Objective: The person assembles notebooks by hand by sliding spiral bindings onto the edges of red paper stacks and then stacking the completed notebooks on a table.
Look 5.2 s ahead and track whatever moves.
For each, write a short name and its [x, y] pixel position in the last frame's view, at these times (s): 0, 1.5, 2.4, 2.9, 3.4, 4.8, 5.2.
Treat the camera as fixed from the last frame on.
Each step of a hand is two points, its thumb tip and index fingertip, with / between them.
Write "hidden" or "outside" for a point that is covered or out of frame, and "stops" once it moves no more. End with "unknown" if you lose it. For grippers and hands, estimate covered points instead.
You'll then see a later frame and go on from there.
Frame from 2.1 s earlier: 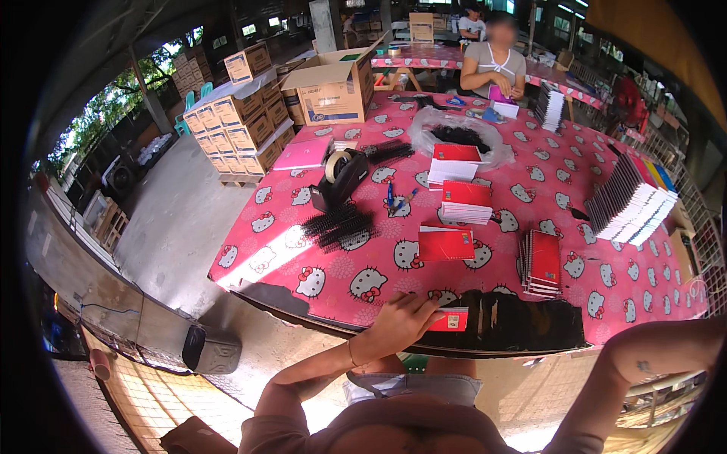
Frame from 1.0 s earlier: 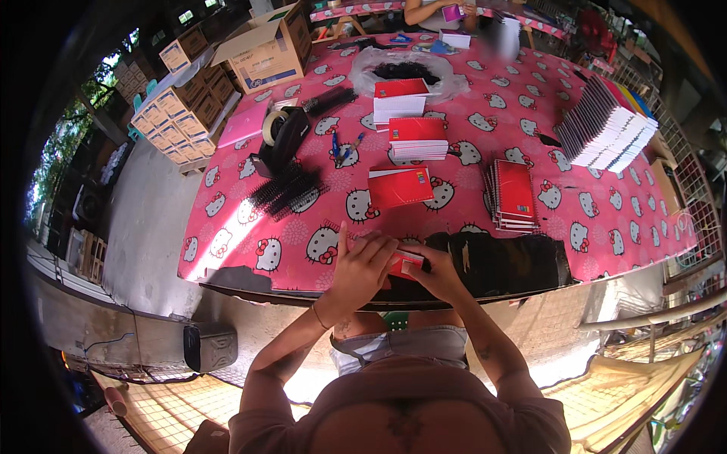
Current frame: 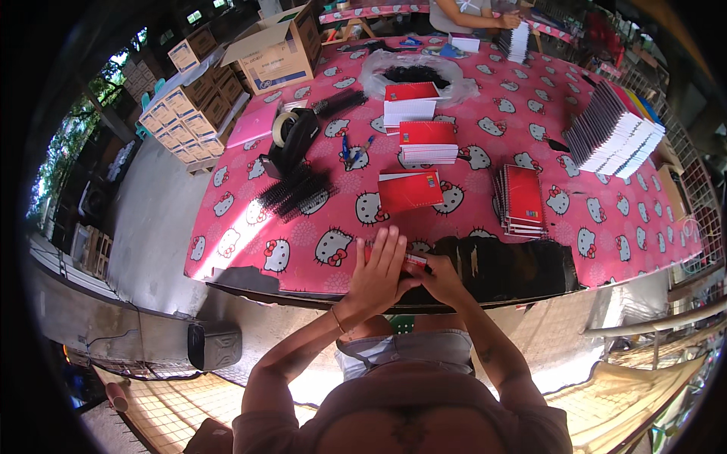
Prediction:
red notebook: [398, 261] [396, 264] [521, 191] [526, 194] stops
red notebook: [410, 191] [410, 191] [407, 181] [417, 249] [410, 250] stops
black spiral coil: hidden hidden hidden hidden [306, 203] [359, 238] [365, 230]
left hand: [417, 286]/[397, 240] [408, 268]/[410, 251] [406, 204]/[410, 189] [334, 202]/[326, 191] [325, 203]/[322, 198] [381, 252]/[378, 229] [401, 251]/[372, 209]
right hand: [407, 269]/[404, 250] [424, 265]/[422, 258] [535, 190]/[548, 162] [428, 253]/[437, 233] [420, 253]/[420, 240] stops

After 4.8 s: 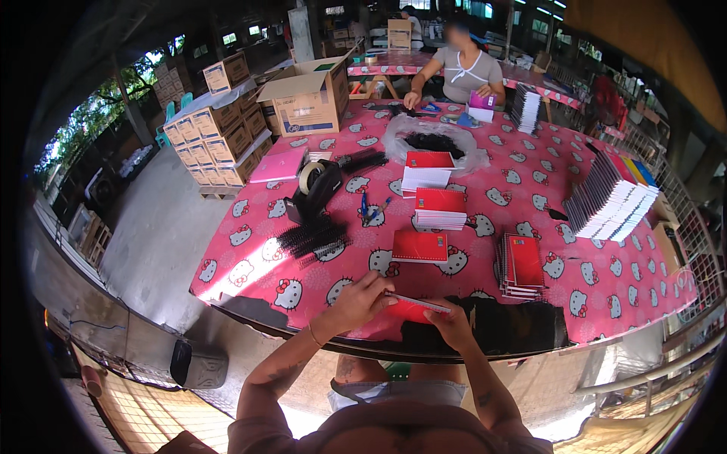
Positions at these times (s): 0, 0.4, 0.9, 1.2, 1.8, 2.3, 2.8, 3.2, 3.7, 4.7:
red notebook: [416, 309] [419, 306] [416, 314] [410, 316] [413, 310] [412, 308] [412, 304] [416, 305] [418, 310] [523, 253]
black spiral coil: [373, 288] [380, 282] [393, 294] [394, 299] [404, 299] [402, 297] [410, 296] [417, 297] [420, 306] hidden
left hand: [391, 303]/[390, 283] [409, 304]/[388, 264] [421, 297]/[393, 253] [422, 309]/[404, 262] [431, 346]/[429, 306] [429, 338]/[424, 300] [421, 304]/[419, 294] [423, 305]/[420, 299] [423, 314]/[422, 306] [414, 254]/[418, 247]
right hand: [426, 312]/[422, 303] [425, 307]/[423, 300] [419, 312]/[416, 306] [412, 315]/[410, 308] [423, 314]/[420, 302] [418, 312]/[416, 302] [420, 312]/[419, 299] [445, 310]/[443, 303] [441, 305]/[446, 302] [443, 278]/[455, 256]

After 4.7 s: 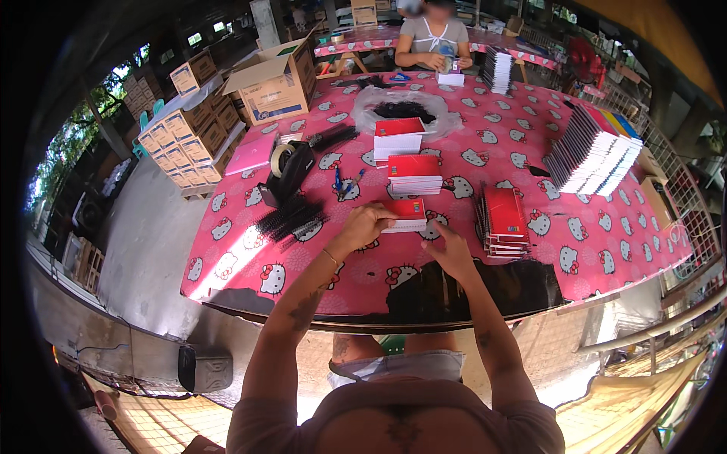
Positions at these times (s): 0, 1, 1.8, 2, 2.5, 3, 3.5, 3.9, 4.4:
red notebook: [400, 211] [416, 257] [410, 277] [402, 282] stops
black spiral coil: hidden hidden hidden [300, 227] [333, 262] [342, 275] [350, 270] [353, 268] [350, 260]
left hand: [391, 223]/[394, 216] [401, 262]/[409, 244] [319, 236]/[317, 221] [319, 233]/[315, 226] [344, 269]/[342, 257] [356, 276]/[354, 267] [368, 279]/[366, 265] [373, 284]/[371, 262] [397, 298]/[375, 258]
right hand: [423, 244]/[434, 221] [422, 258]/[439, 227] [420, 280]/[424, 272] [411, 287]/[411, 275] [407, 285]/[406, 273] [409, 284]/[407, 273] [410, 287]/[406, 277] [410, 287]/[406, 276] [407, 283]/[405, 272]

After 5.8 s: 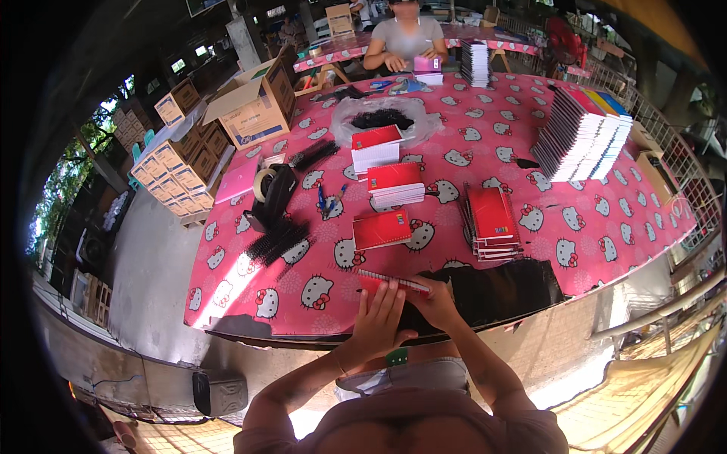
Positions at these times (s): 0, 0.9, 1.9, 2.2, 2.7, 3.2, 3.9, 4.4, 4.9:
red notebook: [394, 287] [388, 293] [385, 301] [401, 263] [497, 215] stops
red notebook: [382, 229] [382, 229] [382, 229] [382, 229] [387, 225] [400, 285] stops
black spiral coil: [389, 279] [369, 285] [376, 298] [398, 262] hidden hidden hidden hidden hidden
black spiral coil: hidden hidden hidden hidden hidden hidden [297, 249] [334, 276] [342, 284]
left hand: [415, 324]/[396, 281] [421, 322]/[403, 280] [404, 305]/[398, 290] [404, 283]/[403, 265] [386, 247]/[390, 233] [389, 288]/[389, 264] [311, 254]/[308, 246] [336, 278]/[337, 268] [354, 289]/[354, 280]
right hand: [402, 293]/[398, 277] [400, 302]/[394, 289] [416, 301]/[419, 294] [420, 283]/[432, 254] [508, 217]/[521, 191] [408, 286]/[413, 265] [406, 291]/[405, 278] [404, 293]/[401, 283] [404, 292]/[399, 283]

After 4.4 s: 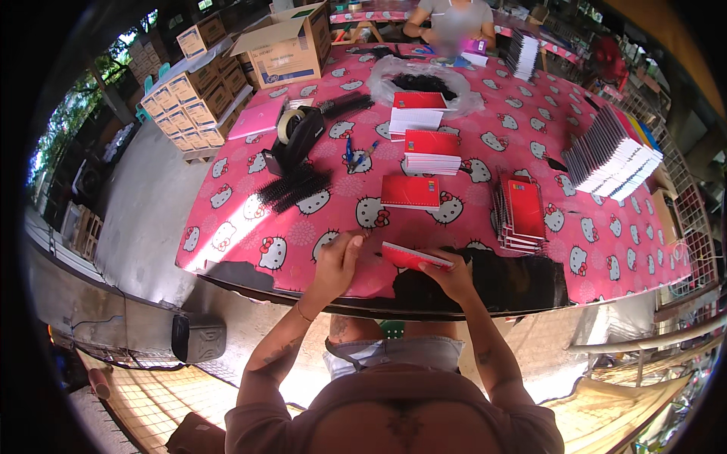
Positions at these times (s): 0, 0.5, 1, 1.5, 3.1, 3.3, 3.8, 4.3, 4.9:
black spiral coil: [354, 235] [361, 246] [367, 239] [385, 242] [396, 254] [387, 256] [404, 257] [411, 256] [412, 255]
left hand: [356, 238]/[358, 228] [372, 252]/[374, 243] [391, 258]/[391, 226] [416, 289]/[397, 241] [428, 297]/[426, 258] [426, 281]/[428, 246] [420, 273]/[424, 255] [422, 267]/[423, 252] [424, 263]/[421, 254]
right hand: [421, 265]/[418, 253] [421, 264]/[417, 254] [421, 268]/[419, 256] [424, 265]/[423, 258] [419, 268]/[416, 263] [418, 270]/[413, 264] [429, 268]/[432, 259] stops

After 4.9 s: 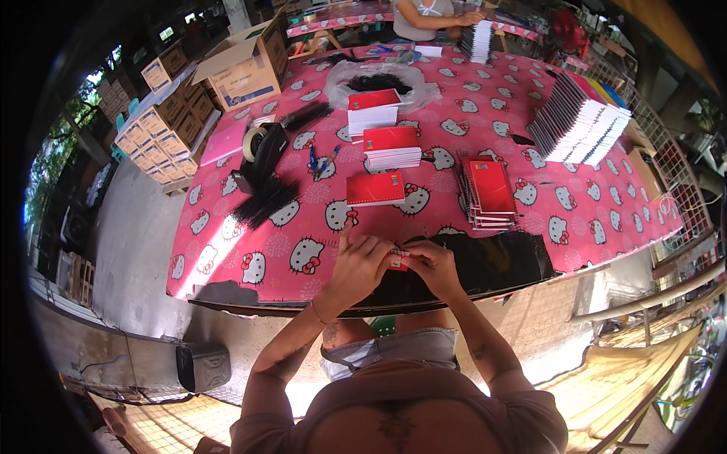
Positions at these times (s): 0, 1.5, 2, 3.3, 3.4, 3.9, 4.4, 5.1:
red notebook: [384, 258] [491, 176] stops
red notebook: [375, 187] [377, 189] [395, 240] [388, 251] [389, 252] [386, 256] [388, 262] [390, 263]
black spiral coil: hidden hidden hidden [331, 246] [334, 250] [330, 254] [341, 253] [352, 241]
left hand: [396, 256]/[392, 248] [374, 209]/[379, 198] [376, 243]/[366, 217] [338, 247]/[337, 237] [342, 254]/[342, 243] [345, 253]/[342, 242] [361, 264]/[361, 245] [386, 260]/[360, 218]
right hand: [406, 261]/[404, 252] [472, 210]/[491, 171] [404, 244]/[412, 224] [394, 257]/[393, 245] [395, 257]/[393, 245] [396, 259]/[394, 247] [400, 264]/[399, 253] [393, 260]/[392, 249]

